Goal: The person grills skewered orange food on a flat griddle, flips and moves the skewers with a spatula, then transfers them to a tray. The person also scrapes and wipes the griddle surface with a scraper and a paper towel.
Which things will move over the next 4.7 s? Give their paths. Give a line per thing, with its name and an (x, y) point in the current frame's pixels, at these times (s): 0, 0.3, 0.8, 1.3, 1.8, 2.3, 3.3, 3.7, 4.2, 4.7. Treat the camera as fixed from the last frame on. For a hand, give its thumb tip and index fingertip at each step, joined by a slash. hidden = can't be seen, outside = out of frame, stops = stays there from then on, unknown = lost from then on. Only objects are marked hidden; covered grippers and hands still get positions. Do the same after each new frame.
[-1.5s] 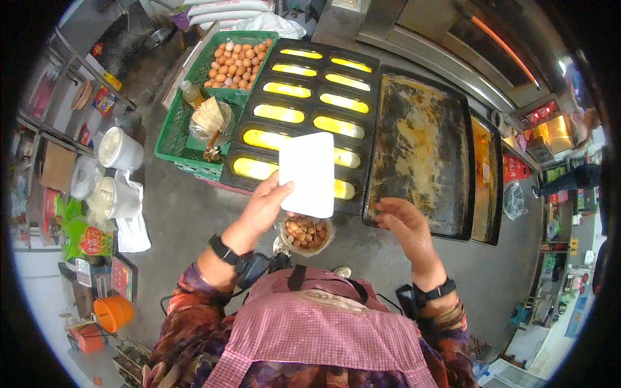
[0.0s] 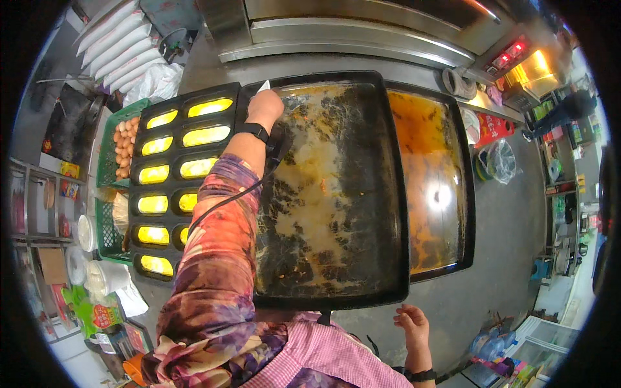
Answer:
white plastic scraper: (265, 88) (332, 89) (337, 87) (362, 244) (305, 97) (333, 229) (275, 118) (276, 182) (296, 233) (323, 214)
left hand: (274, 102)/(272, 104) (328, 108)/(326, 108) (319, 94)/(323, 92) (358, 246)/(349, 245) (293, 112)/(293, 112) (302, 232)/(306, 228) (262, 129)/(262, 126) (264, 184)/(262, 178) (284, 238)/(284, 232) (307, 215)/(308, 209)
right hand: (403, 316)/(403, 308) (406, 314)/(406, 306) (407, 320)/(408, 314) (407, 318)/(407, 310) (408, 322)/(409, 315) (411, 319)/(411, 311) (413, 321)/(413, 314) (409, 324)/(409, 317) (408, 339)/(409, 331) (407, 348)/(409, 341)

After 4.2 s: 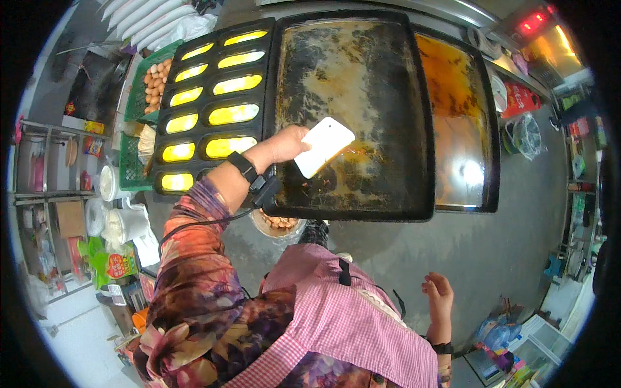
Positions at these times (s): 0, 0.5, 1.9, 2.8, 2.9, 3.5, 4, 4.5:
white plastic scraper: (323, 146) (351, 130) (305, 130) (320, 178) (345, 178) (348, 188) (319, 196) (396, 270)
left hand: (310, 149)/(312, 146) (335, 127)/(337, 124) (283, 142)/(286, 138) (308, 186)/(303, 183) (330, 186)/(326, 182) (333, 181)/(336, 176) (301, 204)/(309, 194) (376, 275)/(387, 265)
right hand: (429, 283)/(430, 275) (426, 296)/(428, 289) (421, 298)/(423, 291) (416, 290)/(418, 282) (416, 286)/(418, 278) (416, 290)/(418, 282) (423, 287)/(425, 280) (436, 335)/(440, 328)

